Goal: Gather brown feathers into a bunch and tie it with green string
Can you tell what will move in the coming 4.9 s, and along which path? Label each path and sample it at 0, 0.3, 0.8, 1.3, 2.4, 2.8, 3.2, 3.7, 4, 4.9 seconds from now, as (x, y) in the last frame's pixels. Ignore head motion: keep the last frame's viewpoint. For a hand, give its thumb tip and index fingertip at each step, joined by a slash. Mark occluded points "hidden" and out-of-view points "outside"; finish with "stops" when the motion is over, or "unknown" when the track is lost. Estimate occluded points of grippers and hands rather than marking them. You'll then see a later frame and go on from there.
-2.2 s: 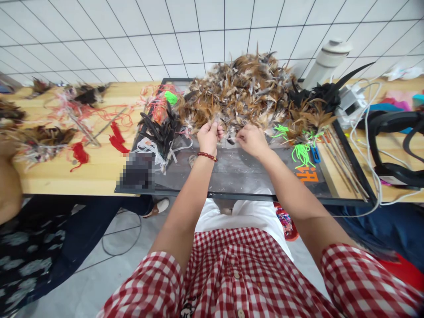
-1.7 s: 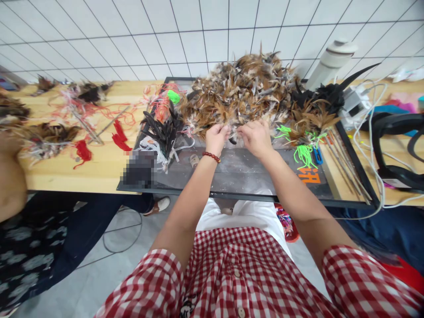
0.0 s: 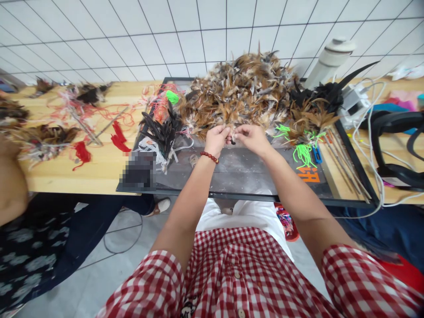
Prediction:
bunch of brown feathers: (229, 120) (221, 119) (229, 120) (232, 122) (214, 116) (216, 117) (231, 121) (216, 116) (219, 116) (223, 119)
left hand: (229, 128)/(230, 132) (226, 125)/(226, 130) (231, 126)/(231, 129) (236, 131)/(235, 135) (217, 121)/(219, 123) (223, 124)/(225, 126) (232, 131)/(235, 136) (221, 123)/(223, 126) (224, 125)/(227, 127) (225, 128)/(228, 131)
right hand: (236, 135)/(232, 131) (237, 129)/(237, 129) (238, 122)/(243, 128) (232, 127)/(238, 131) (243, 132)/(239, 131) (238, 134)/(234, 134) (236, 133)/(235, 134) (232, 139)/(233, 137) (237, 135)/(234, 136) (248, 137)/(240, 136)

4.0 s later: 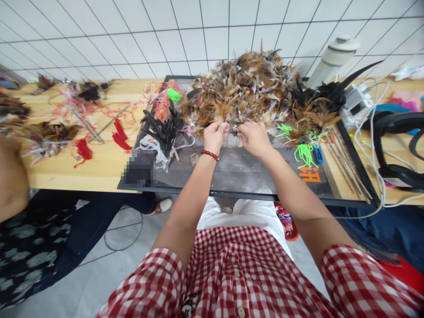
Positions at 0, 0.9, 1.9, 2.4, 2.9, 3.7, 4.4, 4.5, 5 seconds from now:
bunch of brown feathers: (221, 115) (225, 118) (235, 122) (218, 116) (219, 115) (229, 119) (225, 118) (225, 119) (230, 120)
left hand: (225, 124)/(228, 126) (227, 127)/(229, 130) (237, 133)/(238, 138) (224, 123)/(226, 127) (224, 123)/(226, 125) (233, 128)/(234, 131) (231, 126)/(230, 129) (231, 127)/(231, 129) (235, 130)/(234, 133)
right hand: (239, 134)/(235, 135) (249, 136)/(241, 135) (241, 132)/(235, 131) (248, 135)/(239, 135) (241, 137)/(238, 138) (241, 131)/(235, 128) (237, 144)/(234, 146) (238, 141)/(234, 142) (241, 132)/(237, 132)

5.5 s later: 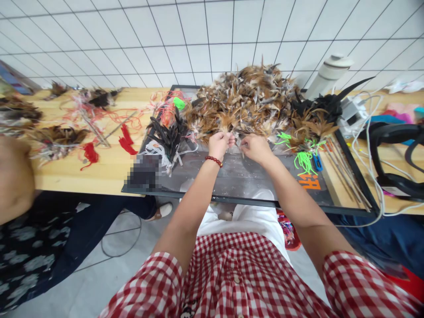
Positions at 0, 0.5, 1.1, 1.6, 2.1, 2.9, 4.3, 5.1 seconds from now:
bunch of brown feathers: (227, 125) (227, 126) (233, 129) (237, 131) (234, 129) (239, 132) (219, 137) (229, 140)
left hand: (230, 134)/(232, 137) (231, 135)/(233, 137) (236, 137)/(237, 141) (239, 142)/(239, 147) (235, 137)/(236, 140) (240, 133)/(242, 131) (217, 129)/(221, 133) (229, 127)/(230, 133)
right hand: (241, 147)/(241, 146) (243, 140)/(240, 139) (242, 140)/(239, 141) (241, 139)/(239, 142) (241, 137)/(236, 137) (234, 131)/(243, 143) (260, 133)/(257, 131) (240, 137)/(241, 140)

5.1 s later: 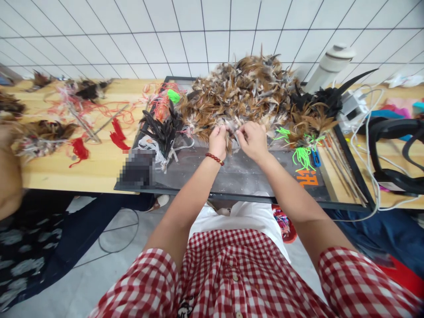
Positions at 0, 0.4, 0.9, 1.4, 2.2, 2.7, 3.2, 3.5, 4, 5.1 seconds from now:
bunch of brown feathers: (227, 134) (229, 136) (235, 138) (238, 140) (224, 132) (222, 130) (230, 132) (237, 136) (218, 127) (242, 137)
green string: hidden hidden hidden hidden (280, 133) (290, 120) (263, 116) (241, 136) (241, 138) (229, 135)
left hand: (226, 121)/(228, 127) (227, 123)/(230, 127) (243, 128)/(238, 137) (246, 129)/(245, 138) (226, 120)/(227, 129) (221, 121)/(225, 128) (230, 122)/(232, 129) (240, 130)/(241, 136) (221, 119)/(223, 126) (249, 135)/(246, 142)
right hand: (238, 131)/(239, 134) (234, 137)/(235, 139) (238, 128)/(234, 126) (240, 130)/(242, 133) (269, 124)/(269, 127) (289, 115)/(288, 114) (267, 103)/(270, 110) (243, 127)/(248, 129) (263, 116)/(268, 122) (243, 129)/(242, 134)

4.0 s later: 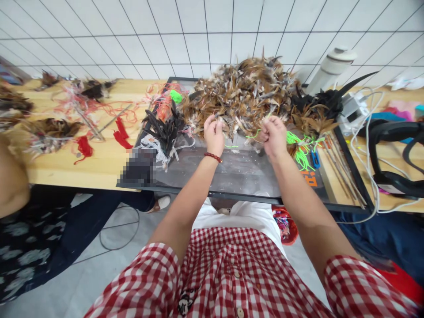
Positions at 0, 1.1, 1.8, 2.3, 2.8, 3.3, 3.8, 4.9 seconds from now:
bunch of brown feathers: (219, 127) (242, 138) (246, 133) (241, 128) stops
green string: (242, 139) (229, 135) (231, 139) (239, 131) (233, 139) (234, 127) (235, 129) (232, 136)
left hand: (222, 119)/(224, 127) (250, 136)/(246, 143) (252, 152)/(249, 159) (239, 132)/(240, 139) (256, 143)/(248, 154) (237, 122)/(236, 133) (234, 125)/(232, 133) (247, 142)/(246, 146)
right hand: (263, 117)/(269, 123) (243, 130)/(243, 135) (246, 132)/(247, 130) (247, 126)/(253, 127) (246, 129)/(247, 124) (238, 134)/(240, 136) (239, 135)/(241, 137) (241, 134)/(245, 137)

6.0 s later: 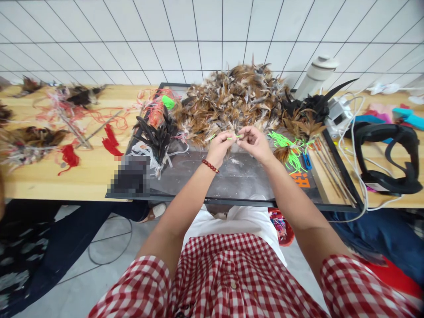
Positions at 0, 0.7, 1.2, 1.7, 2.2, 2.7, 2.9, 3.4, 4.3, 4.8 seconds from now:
green string: (229, 138) (238, 136) (232, 137) (233, 137) (232, 135) (232, 140) (232, 142) (229, 145) (229, 143) (237, 138)
left hand: (236, 137)/(235, 138) (238, 138)/(235, 139) (231, 135)/(230, 137) (232, 135)/(232, 136) (226, 132)/(226, 135) (226, 130)/(225, 134) (227, 138)/(227, 140) (225, 138)/(225, 139) (228, 131)/(223, 136) (236, 134)/(229, 139)
right hand: (233, 143)/(239, 135) (238, 139)/(237, 140) (233, 145)/(234, 144) (233, 136)/(237, 138) (236, 130)/(241, 136) (239, 139)/(240, 141) (235, 137)/(239, 139) (230, 150)/(225, 148) (233, 141)/(228, 133) (242, 129)/(243, 137)

